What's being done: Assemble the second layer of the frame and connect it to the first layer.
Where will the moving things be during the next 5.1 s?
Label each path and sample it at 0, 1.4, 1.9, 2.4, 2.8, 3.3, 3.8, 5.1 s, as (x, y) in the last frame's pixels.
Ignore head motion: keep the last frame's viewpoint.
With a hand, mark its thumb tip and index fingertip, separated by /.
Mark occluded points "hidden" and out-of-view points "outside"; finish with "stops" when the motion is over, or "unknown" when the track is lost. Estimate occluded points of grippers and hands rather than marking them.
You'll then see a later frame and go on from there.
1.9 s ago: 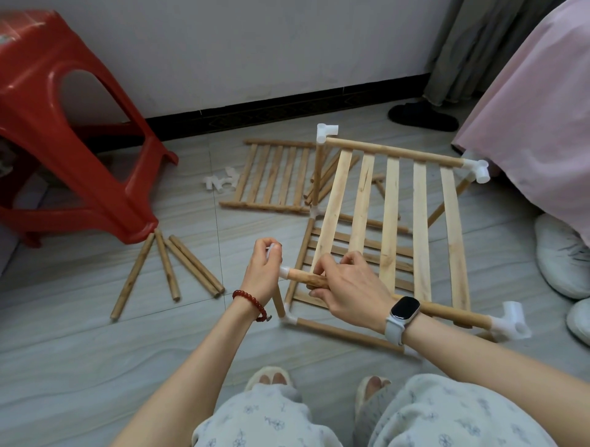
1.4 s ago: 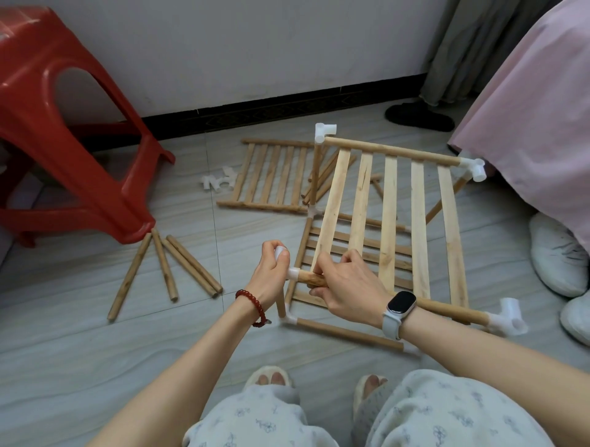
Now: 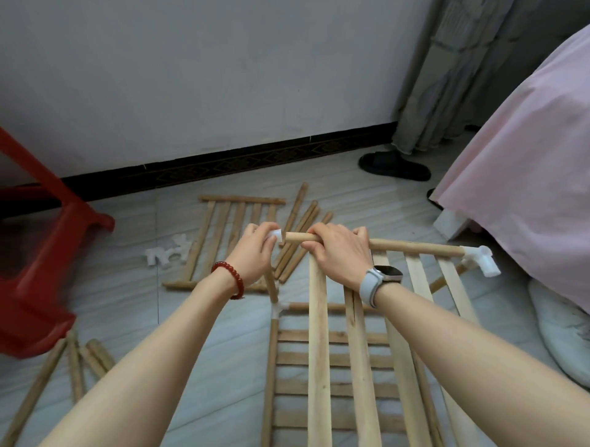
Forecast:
slatted wooden rack frame with white connectors: (373, 341) (384, 366) (410, 337) (460, 336) stops
round wooden rod: (312, 240) (312, 240) (312, 240) (312, 240) (312, 240) (304, 240) (294, 254) outside
round wooden rod: (300, 235) (300, 235) (300, 235) (300, 235) (300, 235) (292, 240) (285, 257) (235, 411)
left hand: (275, 232)/(279, 223) (273, 245)/(277, 275) (280, 239)/(282, 262) (322, 277)/(323, 279) (220, 297)/(208, 279) (230, 325)/(208, 305) (228, 333)/(211, 306) (327, 355)/(331, 301)
right hand: (304, 233)/(306, 236) (291, 245)/(300, 257) (299, 231)/(314, 248) (344, 264)/(352, 273) (259, 263)/(261, 265) (281, 264)/(300, 259) (271, 290)/(289, 287) outside/(371, 443)

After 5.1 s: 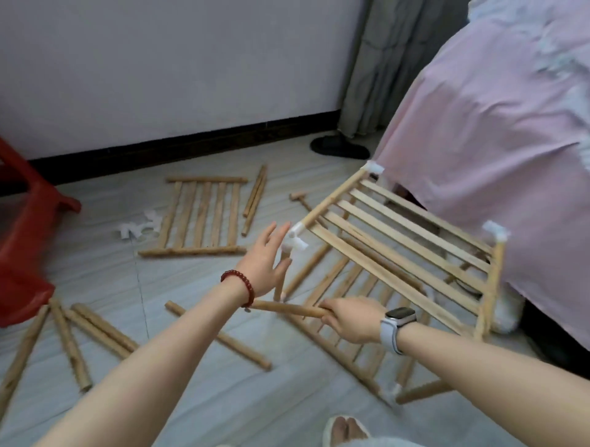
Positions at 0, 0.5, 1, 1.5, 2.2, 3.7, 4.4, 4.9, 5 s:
slatted wooden rack frame with white connectors: (396, 272) (387, 262) (391, 271) (392, 271) (396, 275) (383, 272) (377, 269) (342, 258) (332, 254)
round wooden rod: (318, 312) (450, 302) (468, 350) (461, 347) (469, 351) (449, 336) (448, 340) (400, 328) (375, 317)
left hand: (289, 257)/(290, 221) (332, 293)/(330, 281) (338, 288)/(334, 280) (331, 289)/(340, 294) (339, 255)/(335, 280) (328, 260)/(335, 282) (332, 267)/(319, 270) (409, 347)/(403, 335) (374, 330)/(377, 316)
right hand: (320, 313)/(323, 315) (474, 313)/(472, 309) (482, 359)/(478, 354) (480, 368)/(479, 359) (442, 352)/(442, 347) (412, 329)/(417, 330) (430, 336)/(412, 320) (501, 342)/(489, 357) (481, 349)/(480, 373)

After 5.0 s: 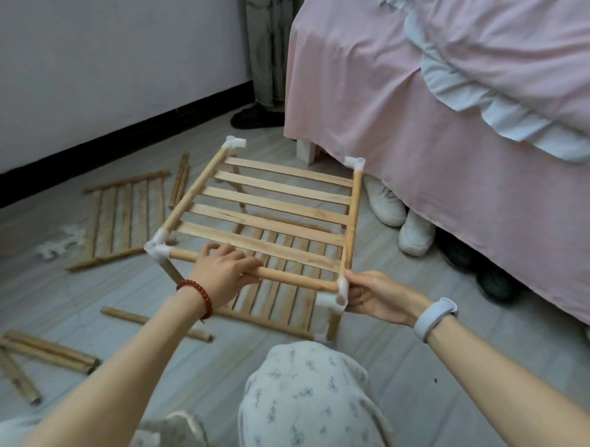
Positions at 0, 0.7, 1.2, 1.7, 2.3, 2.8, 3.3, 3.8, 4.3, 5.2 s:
slatted wooden rack frame with white connectors: (265, 226) (229, 227) (203, 219) (195, 220) (198, 219) (193, 221) (193, 219) (192, 216) (193, 215) (184, 216)
round wooden rod: (254, 271) (166, 254) (122, 227) (121, 232) (114, 234) (113, 236) (111, 235) (120, 231) (126, 232) (100, 226)
left hand: (255, 282)/(257, 269) (216, 276)/(208, 281) (147, 267)/(142, 268) (157, 272)/(144, 285) (146, 285)/(140, 288) (155, 293)/(147, 306) (149, 290)/(151, 300) (138, 293)/(144, 317) (137, 296)/(139, 313) (111, 276)/(121, 298)
right hand: (342, 272)/(337, 291) (246, 272)/(259, 281) (159, 289)/(163, 272) (164, 289)/(168, 279) (159, 265)/(171, 272) (112, 281)/(135, 288) (113, 284)/(135, 286) (111, 249)/(127, 260) (116, 250)/(135, 265) (129, 304)/(149, 284)

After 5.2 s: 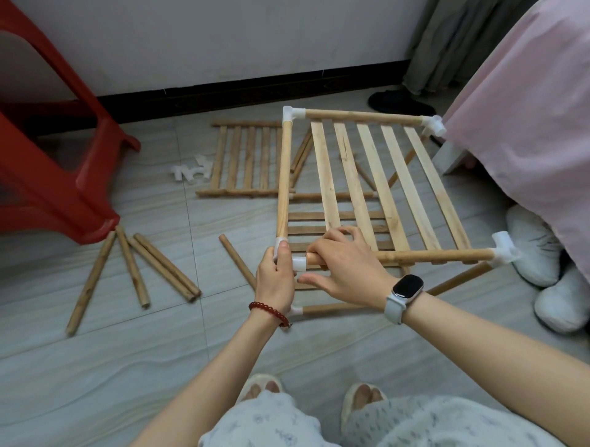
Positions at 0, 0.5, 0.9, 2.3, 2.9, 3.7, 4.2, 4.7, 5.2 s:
round wooden rod: (285, 180) (286, 178) (289, 177) (296, 179) (300, 180) (295, 173) stops
round wooden rod: (253, 281) (253, 281) (253, 281) (253, 281) (253, 281) (252, 281) (228, 198) (531, 139) outside
left hand: (280, 235)/(285, 262) (281, 231)/(286, 257) (282, 227)/(291, 253) (290, 199)/(302, 223) (290, 201)/(312, 221) (250, 275)/(238, 250) (232, 194)/(229, 175) (442, 171)/(461, 133) (475, 254)/(488, 239)
right hand: (294, 273)/(309, 257) (299, 267)/(314, 261) (301, 259)/(315, 259) (344, 257)/(340, 243) (340, 253)/(334, 246) (279, 189)/(270, 168) (287, 178)/(281, 162) (556, 85)/(513, 110) outside

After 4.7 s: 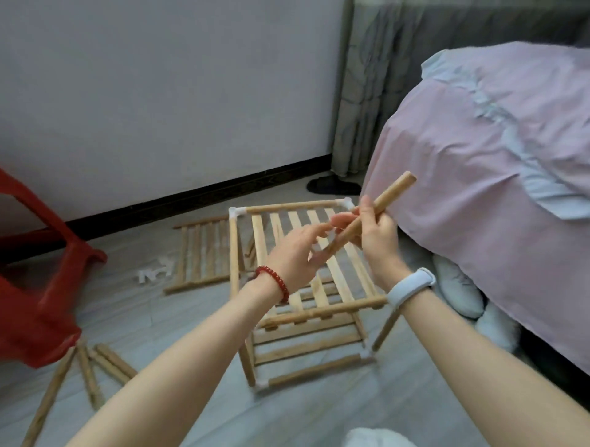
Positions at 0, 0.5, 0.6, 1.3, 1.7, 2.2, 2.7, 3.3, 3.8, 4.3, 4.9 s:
slatted wooden rack frame with white connectors: (309, 281) (305, 278) (306, 278) (261, 293) (243, 288) (241, 288) (237, 290) (234, 291) (229, 294) (232, 289) (216, 296)
round wooden rod: (235, 265) (237, 260) (237, 259) (223, 231) (217, 224) (212, 227) (209, 228) (206, 230) (210, 228) (229, 225) (224, 233)
round wooden rod: (355, 228) (489, 330) (483, 334) (353, 334) (306, 340) (277, 352) (268, 351) (259, 355) (257, 357) (236, 368) (195, 376)
left hand: (324, 250)/(331, 224) (389, 303)/(398, 289) (389, 313)/(398, 300) (213, 368)/(241, 366) (161, 350)/(155, 336) (158, 356)/(150, 341) (157, 339)/(165, 342) (151, 334)/(159, 339) (264, 311)/(266, 304) (327, 346)/(317, 330) (303, 356)/(282, 363)
right hand: (364, 195)/(348, 210) (469, 273)/(471, 285) (451, 283)/(452, 294) (297, 327)/(289, 308) (239, 353)/(233, 339) (216, 372)/(212, 360) (197, 380)/(211, 365) (182, 385)/(197, 387) (325, 271)/(321, 273) (310, 288)/(309, 292) (288, 290)/(294, 301)

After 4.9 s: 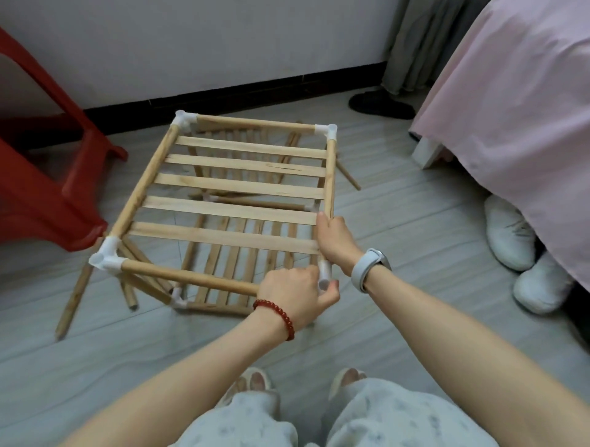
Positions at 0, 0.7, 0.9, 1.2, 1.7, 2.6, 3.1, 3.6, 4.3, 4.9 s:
slatted wooden rack frame with white connectors: (242, 203) (231, 208) (229, 207) (227, 208) (227, 208) (230, 209) (228, 205) (230, 205) (232, 208) (235, 206)
round wooden rod: (255, 124) (243, 124) (243, 123) (243, 123) (245, 124) (246, 127) (242, 126) (245, 124) (252, 128) (261, 127)
round wooden rod: (217, 282) (212, 284) (208, 282) (205, 276) (207, 276) (206, 277) (208, 277) (208, 279) (200, 280) (202, 279)
left hand: (335, 279)/(310, 283) (318, 308)/(306, 276) (313, 307)/(300, 280) (301, 288)/(301, 277) (301, 291)/(292, 284) (263, 258)/(243, 294) (311, 267)/(293, 281) (326, 284)/(302, 280) (313, 288)/(293, 291) (318, 277)/(306, 277)
right hand: (323, 208)/(326, 222) (308, 273)/(321, 250) (300, 288)/(303, 272) (310, 285)/(309, 268) (313, 283)/(311, 266) (331, 239)/(302, 253) (324, 224)/(305, 244) (307, 232)/(306, 239) (301, 249)/(306, 251) (300, 253)/(307, 253)

